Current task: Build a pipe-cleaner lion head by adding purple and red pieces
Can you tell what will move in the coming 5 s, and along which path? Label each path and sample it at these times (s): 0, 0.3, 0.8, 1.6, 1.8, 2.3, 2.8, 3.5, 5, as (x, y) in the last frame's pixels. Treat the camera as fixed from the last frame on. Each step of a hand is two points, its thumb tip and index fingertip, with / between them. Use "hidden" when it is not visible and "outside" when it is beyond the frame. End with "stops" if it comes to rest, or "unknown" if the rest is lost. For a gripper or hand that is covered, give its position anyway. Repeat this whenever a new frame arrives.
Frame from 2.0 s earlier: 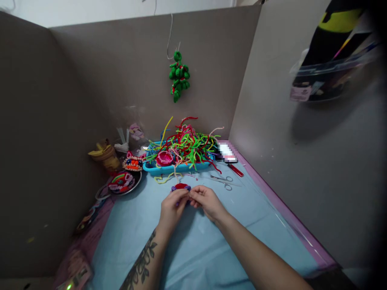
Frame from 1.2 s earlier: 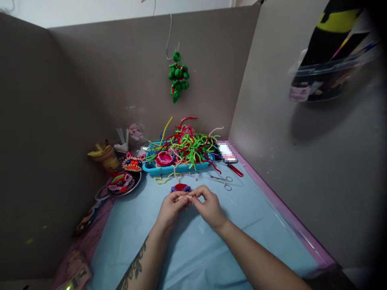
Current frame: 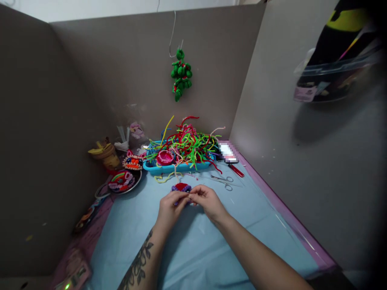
left hand: (189, 198)/(191, 196) (189, 196)/(189, 197) (190, 198)/(189, 200) (189, 198)/(193, 194) (188, 196)/(191, 196) (187, 196)/(188, 199) (188, 197)/(187, 204) (187, 199)/(191, 197) (189, 197)/(188, 198)
right hand: (189, 195)/(191, 194) (191, 197)/(190, 199) (189, 199)/(189, 197) (190, 193)/(191, 199) (191, 192)/(192, 197) (190, 196)/(188, 198) (192, 200)/(186, 201) (188, 196)/(189, 200) (190, 197)/(190, 196)

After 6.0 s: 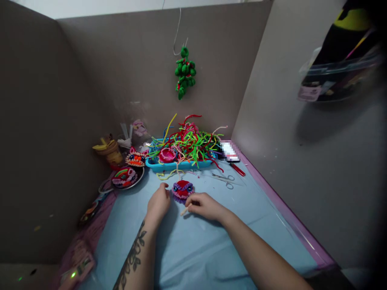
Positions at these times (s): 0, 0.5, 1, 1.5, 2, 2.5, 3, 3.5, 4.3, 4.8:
purple and red pipe-cleaner lion head: (183, 190) (189, 183) (185, 183) (184, 183) (188, 180) (194, 179) (197, 179) (196, 181) (194, 180) (192, 181)
small beige coiled pipe-cleaner strip: (186, 209) (188, 193) (189, 189) (189, 189) (189, 188) (190, 189) (192, 188) (191, 189) stops
left hand: (168, 190)/(169, 186) (181, 185)/(182, 185) (182, 183)/(187, 183) (185, 185)/(187, 184) (183, 184)/(186, 180) (185, 186)/(188, 179) (189, 187)/(190, 179) (190, 189)/(189, 179) stops
right hand: (189, 208)/(186, 208) (191, 192)/(192, 193) (194, 190)/(194, 189) (194, 191)/(191, 189) (195, 189)/(193, 189) (198, 187)/(200, 185) (199, 187)/(209, 172) (198, 188)/(205, 175) (196, 190)/(201, 178) (195, 189)/(199, 180)

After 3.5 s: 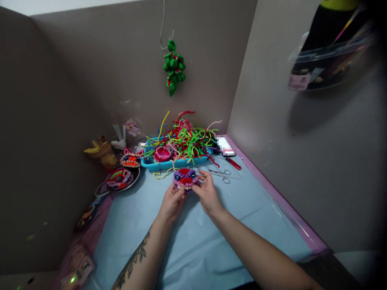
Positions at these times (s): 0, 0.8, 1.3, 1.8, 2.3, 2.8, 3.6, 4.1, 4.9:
purple and red pipe-cleaner lion head: (186, 180) (185, 179) (183, 180) (180, 181) (179, 180) (177, 180) (181, 181) (184, 181) (178, 181)
small beige coiled pipe-cleaner strip: (186, 187) (185, 186) (184, 187) (181, 187) (181, 186) (178, 186) (180, 188) (177, 187) (172, 184)
left hand: (185, 187)/(184, 177) (186, 188)/(185, 179) (187, 188)/(183, 179) (185, 187)/(180, 179) (184, 188)/(180, 178) (182, 186)/(176, 177) (184, 189)/(180, 184) (186, 193)/(185, 187) (177, 184)/(176, 179)
right hand: (193, 186)/(200, 172) (191, 187)/(196, 176) (191, 187)/(194, 177) (189, 187)/(188, 188) (190, 187)/(189, 189) (189, 189)/(188, 187) (188, 191)/(185, 189) (189, 189)/(186, 190) (192, 187)/(192, 181)

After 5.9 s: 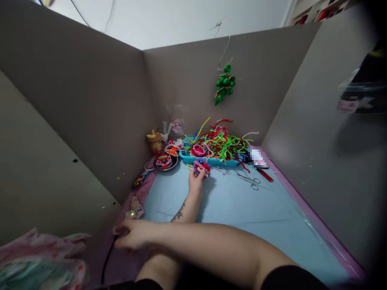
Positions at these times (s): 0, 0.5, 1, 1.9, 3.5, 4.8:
purple and red pipe-cleaner lion head: (202, 168) (210, 191) (196, 176) (206, 165) (207, 172) (214, 176)
pink hot glue gun: (135, 211) (131, 205) (190, 129) (225, 184) (229, 181) (229, 179)
left hand: (206, 169)/(202, 168) (212, 195)/(209, 191) (192, 172)/(194, 169) (205, 167)/(204, 165) (197, 167)/(206, 165) (208, 170)/(215, 169)
right hand: (114, 248)/(113, 241) (110, 215)/(116, 219) (183, 145)/(189, 145) (219, 184)/(218, 181) (220, 177)/(221, 169) (222, 174)/(225, 162)

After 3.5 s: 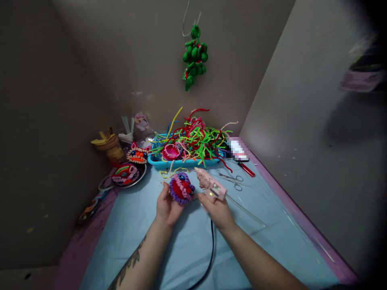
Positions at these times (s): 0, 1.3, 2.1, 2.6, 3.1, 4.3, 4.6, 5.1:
purple and red pipe-cleaner lion head: (181, 188) (191, 192) (187, 190) (178, 187) (176, 185) (175, 185) (172, 186) (170, 185)
pink hot glue gun: (211, 186) (213, 186) (214, 181) (214, 184) (206, 193) (195, 203) (196, 202) (198, 201)
left hand: (168, 182)/(180, 177) (183, 185)/(192, 181) (174, 181)/(187, 180) (166, 181)/(175, 175) (161, 182)/(172, 174) (162, 183)/(167, 178) (158, 183)/(165, 177) (155, 183)/(164, 174)
right hand: (199, 193)/(199, 180) (201, 191)/(203, 172) (205, 188)/(203, 180) (204, 191)/(203, 175) (196, 201)/(194, 193) (191, 210)/(191, 210) (192, 209)/(190, 208) (193, 207)/(192, 206)

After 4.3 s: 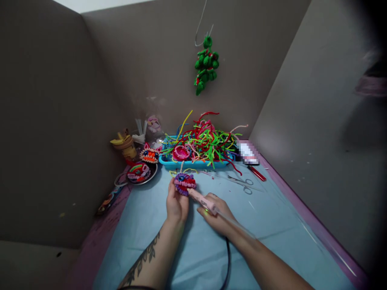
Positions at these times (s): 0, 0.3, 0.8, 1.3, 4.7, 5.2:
purple and red pipe-cleaner lion head: (185, 184) (182, 184) (181, 183) (180, 183) (178, 183) (174, 183)
pink hot glue gun: (204, 202) (205, 201) (207, 200) (208, 198) (103, 249) (103, 249)
left hand: (173, 181)/(178, 177) (169, 181)/(176, 176) (167, 181)/(175, 173) (166, 181)/(174, 172) (166, 180)/(170, 176) (160, 180)/(166, 175)
right hand: (200, 209)/(200, 208) (201, 207)/(199, 206) (202, 206)/(201, 205) (204, 204)/(204, 205) outside (144, 250)/(138, 257)

